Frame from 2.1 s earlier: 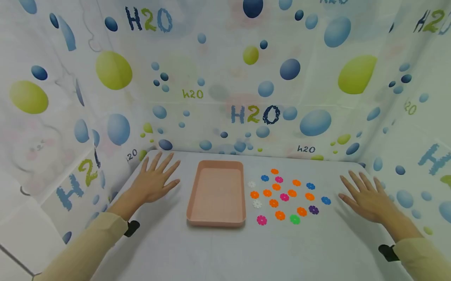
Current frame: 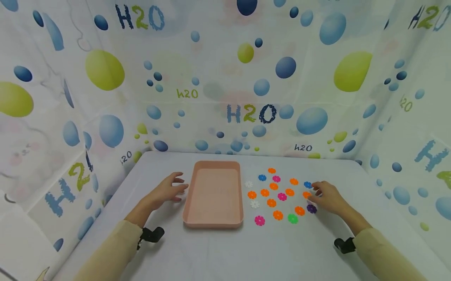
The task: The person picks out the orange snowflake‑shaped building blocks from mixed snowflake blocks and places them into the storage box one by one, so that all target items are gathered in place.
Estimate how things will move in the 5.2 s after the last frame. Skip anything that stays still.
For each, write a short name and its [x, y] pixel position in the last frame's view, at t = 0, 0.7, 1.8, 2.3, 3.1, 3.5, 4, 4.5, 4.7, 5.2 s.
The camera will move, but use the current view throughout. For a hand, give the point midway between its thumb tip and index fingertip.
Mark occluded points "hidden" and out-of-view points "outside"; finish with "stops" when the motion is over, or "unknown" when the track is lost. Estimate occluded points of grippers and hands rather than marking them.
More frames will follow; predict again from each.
orange snowflake block: [307, 195] [306, 195] [290, 188] [269, 187] [235, 195] [220, 200] [204, 205] [202, 205] stops
left hand: [181, 180] [184, 185] [187, 189] stops
right hand: [304, 193] [302, 196] [288, 186] [267, 186] [231, 193] [217, 198] [202, 202] [199, 205] [199, 205] [207, 203]

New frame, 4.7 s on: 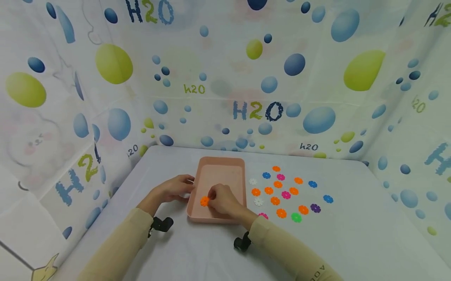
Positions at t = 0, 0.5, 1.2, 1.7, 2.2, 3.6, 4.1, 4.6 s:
orange snowflake block: [298, 180] [298, 180] [298, 180] [298, 180] [298, 180] [299, 181] [295, 179] [277, 180]
right hand: [203, 201] [211, 199] [243, 189] [272, 182] [291, 178] [295, 181] [291, 177] [273, 178]

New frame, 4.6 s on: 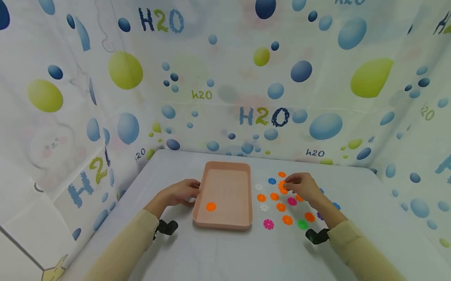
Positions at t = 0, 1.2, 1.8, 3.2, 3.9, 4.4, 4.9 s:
orange snowflake block: [283, 186] [230, 202] [223, 208] stops
right hand: [279, 183] [226, 200] [218, 206] [253, 203] [297, 204] [304, 214] [304, 215]

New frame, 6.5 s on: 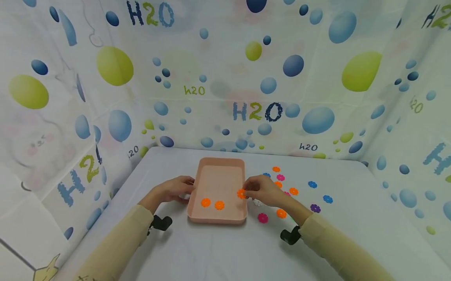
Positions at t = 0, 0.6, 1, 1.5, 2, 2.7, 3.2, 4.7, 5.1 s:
orange snowflake block: [241, 194] [226, 192] stops
right hand: [238, 193] [221, 191] [222, 193] [223, 192] [225, 193] [258, 193] [281, 187] [291, 191] [291, 189]

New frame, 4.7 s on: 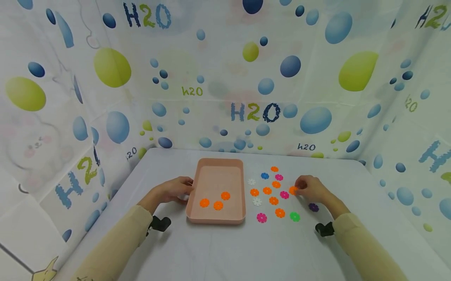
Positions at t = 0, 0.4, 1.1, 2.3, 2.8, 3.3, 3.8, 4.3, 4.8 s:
orange snowflake block: [293, 190] [293, 189] [263, 188] [213, 192] stops
right hand: [289, 190] [289, 188] [259, 187] [210, 189] [210, 191] [212, 189] [233, 188] [266, 170] [271, 168]

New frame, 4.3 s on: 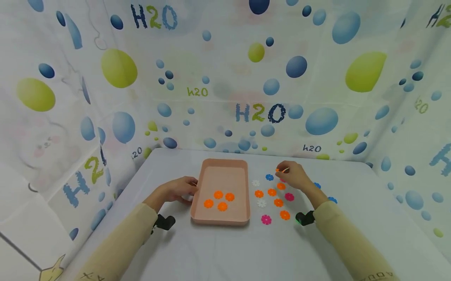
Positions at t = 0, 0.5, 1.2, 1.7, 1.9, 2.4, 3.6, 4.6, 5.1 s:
orange snowflake block: [279, 170] [279, 170] [279, 171] [279, 172] [280, 171] [275, 167] [214, 182] [207, 192] [207, 192]
right hand: [271, 171] [275, 169] [274, 172] [275, 172] [275, 171] [270, 165] [210, 180] [204, 190] [215, 181]

